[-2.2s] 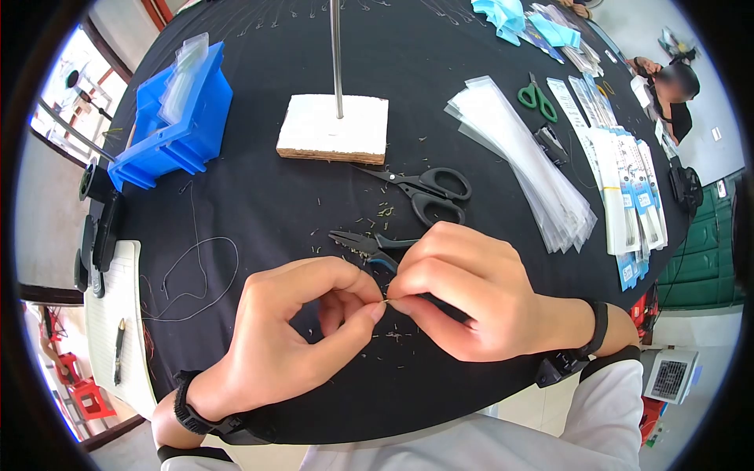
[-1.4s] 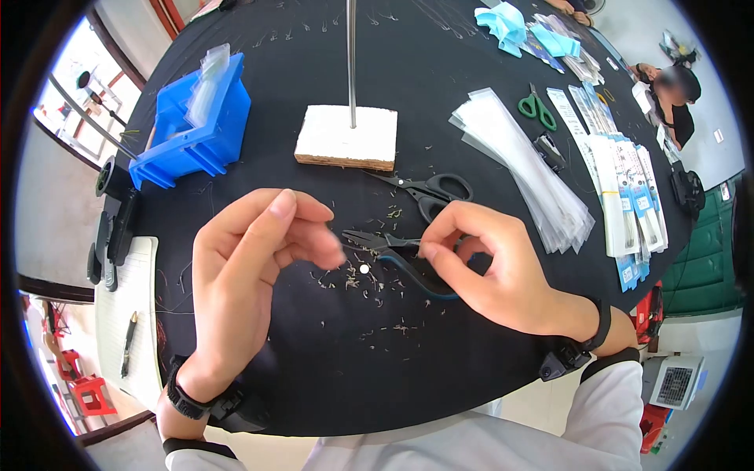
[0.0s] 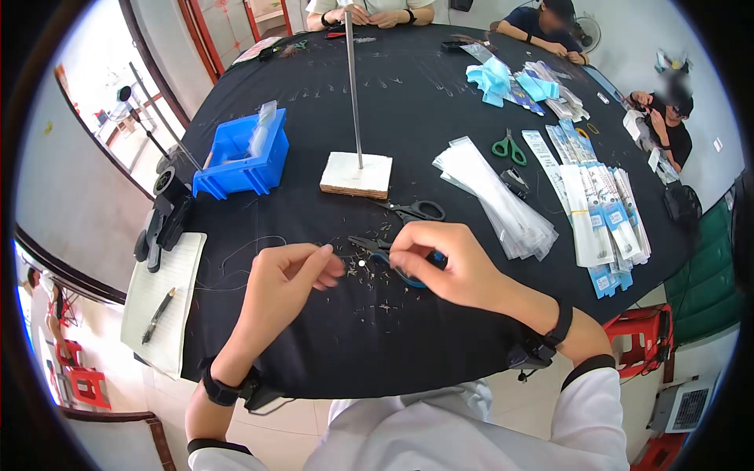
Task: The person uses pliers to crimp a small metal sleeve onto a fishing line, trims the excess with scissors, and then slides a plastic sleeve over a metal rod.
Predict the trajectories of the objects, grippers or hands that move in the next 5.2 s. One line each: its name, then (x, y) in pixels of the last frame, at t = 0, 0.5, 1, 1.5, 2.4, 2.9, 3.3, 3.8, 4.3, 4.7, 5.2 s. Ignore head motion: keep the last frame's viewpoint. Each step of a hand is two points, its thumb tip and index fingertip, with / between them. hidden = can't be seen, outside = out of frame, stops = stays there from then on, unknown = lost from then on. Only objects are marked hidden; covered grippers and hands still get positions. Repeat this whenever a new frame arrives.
small fishing hook with thin line: (384, 254) (405, 231) (388, 263) (402, 244) (401, 237) (401, 229) (394, 229) (405, 222) (435, 191) (393, 284) (395, 269)
left hand: (324, 252)/(333, 261) (370, 253)/(385, 272) (342, 185)/(369, 197) (389, 245)/(401, 257) (373, 230)/(396, 267) (391, 248)/(393, 274) (364, 247)/(357, 269) (341, 219)/(368, 247) (344, 234)/(369, 269) (315, 212)/(349, 214) (389, 265)/(397, 287)
right hand: (397, 260)/(403, 260) (420, 236)/(427, 232) (400, 267)/(408, 262) (419, 247)/(418, 243) (416, 237)/(416, 232) (416, 230)/(418, 225) (413, 229)/(409, 226) (421, 222)/(423, 222) (450, 191)/(450, 194) (416, 284)/(411, 279) (424, 278)/(411, 268)

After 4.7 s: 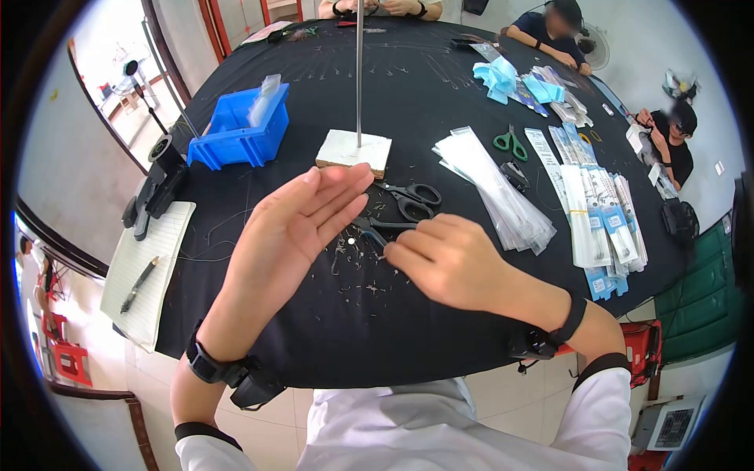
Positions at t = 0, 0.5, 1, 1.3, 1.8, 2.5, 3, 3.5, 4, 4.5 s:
small fishing hook with thin line: (383, 257) (386, 242) (385, 233) (384, 232) (343, 188) (358, 204) (340, 187) (334, 178) (335, 189) (341, 192)
black pliers with blue-trimmed handles: (373, 231) (373, 231) (373, 231) (373, 231) (381, 225) (383, 171) (379, 193) (386, 196) (381, 206) (388, 208)
left hand: (307, 170)/(343, 175) (380, 237)/(387, 263) (372, 236)/(380, 249) (370, 234)/(377, 248) (330, 194)/(346, 209) (351, 220)/(351, 213) (331, 197)/(339, 207) (320, 185)/(336, 204) (330, 192)/(347, 208) (335, 200)/(348, 217)
right hand: (408, 262)/(403, 256) (416, 255)/(404, 242) (407, 237)/(400, 226) (406, 235)/(399, 218) (392, 248)/(399, 228) (367, 205)/(391, 196) (374, 202)/(383, 197) (391, 209)/(391, 188) (392, 218)/(397, 200) (381, 223)/(404, 210)

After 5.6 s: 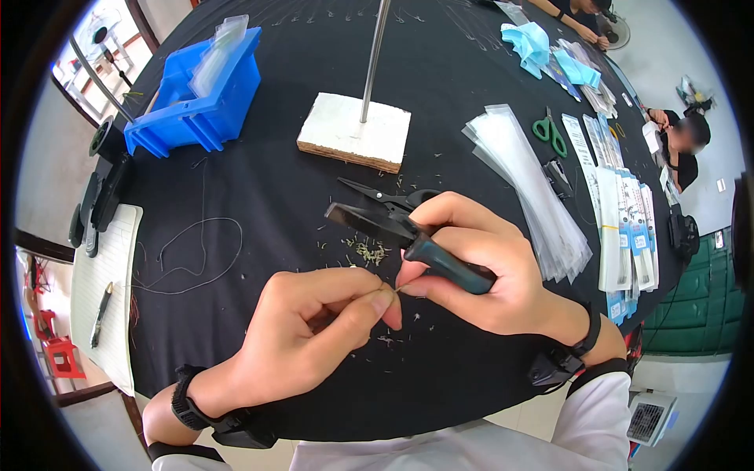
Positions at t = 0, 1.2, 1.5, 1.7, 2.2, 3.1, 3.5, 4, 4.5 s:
small fishing hook with thin line: (397, 290) (331, 222) (339, 222) (339, 228) (336, 230) (336, 226) (331, 219) (331, 218) (327, 227)
black pliers with blue-trimmed handles: (409, 237) (394, 247) (391, 259) (393, 263) (394, 265) (394, 260) (394, 263) (402, 247) (419, 220)
left hand: (378, 297)/(390, 319) (305, 241)/(318, 238) (319, 249)/(327, 246) (320, 252)/(327, 254) (322, 250)/(329, 255) (320, 249)/(323, 257) (313, 252)/(313, 253) (309, 244)/(312, 245) (310, 228)/(307, 251)
right hand: (413, 293)/(410, 277) (415, 294)/(383, 277) (402, 303)/(390, 288) (404, 303)/(404, 287) (408, 296)/(413, 286) (409, 303)/(414, 294) (403, 305)/(401, 296) (416, 288)/(411, 275) (421, 258)/(421, 232)

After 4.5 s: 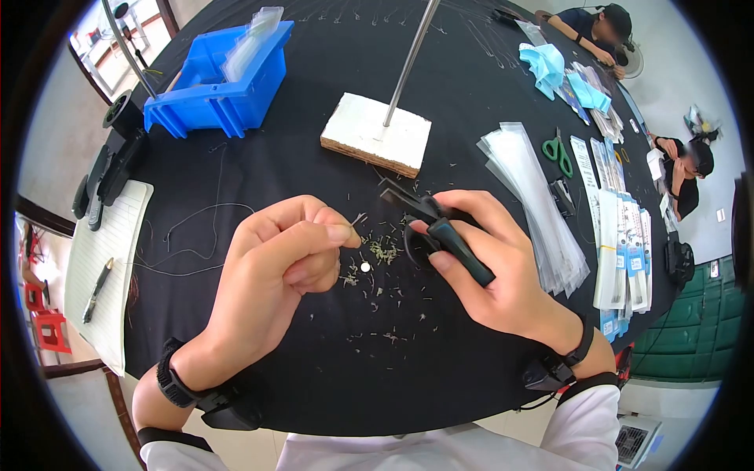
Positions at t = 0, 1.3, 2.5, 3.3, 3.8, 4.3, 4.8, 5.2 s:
small fishing hook with thin line: (356, 220) (370, 239) (416, 318) (417, 327) (416, 316) (411, 314) (368, 236) (355, 221)
black pliers with blue-trimmed handles: (436, 224) (422, 244) (419, 235) (419, 235) (419, 235) (419, 235) (420, 235) (425, 238)
left hand: (339, 220)/(334, 241) (359, 245)/(361, 253) (397, 326)/(397, 330) (393, 332)/(395, 334) (395, 318)/(395, 321) (393, 317)/(395, 319) (345, 243)/(352, 251) (332, 227)/(342, 236)
right hand: (436, 259)/(438, 234) (425, 269)/(446, 262) (427, 321)/(436, 314) (439, 332)/(441, 322) (428, 320)/(437, 310) (428, 316)/(428, 304) (438, 263)/(451, 235) (440, 273)/(454, 247)

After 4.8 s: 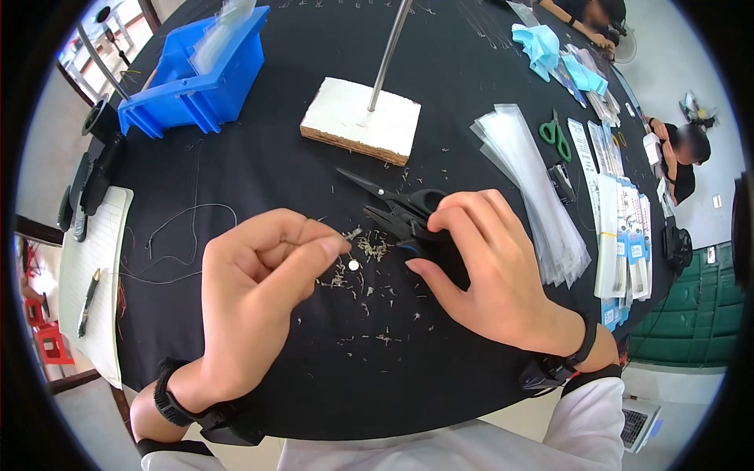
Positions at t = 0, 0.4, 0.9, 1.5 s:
small fishing hook with thin line: (352, 235) (336, 220) (341, 227) (345, 235)
black pliers with blue-trimmed handles: (411, 230) (417, 232) (418, 238) (411, 248)
left hand: (327, 245)/(335, 253) (309, 229)/(323, 238) (316, 230)/(331, 245) (326, 243)/(343, 248)
right hand: (432, 259)/(445, 229) (434, 269)/(449, 241) (434, 271)/(442, 248) (421, 280)/(444, 267)

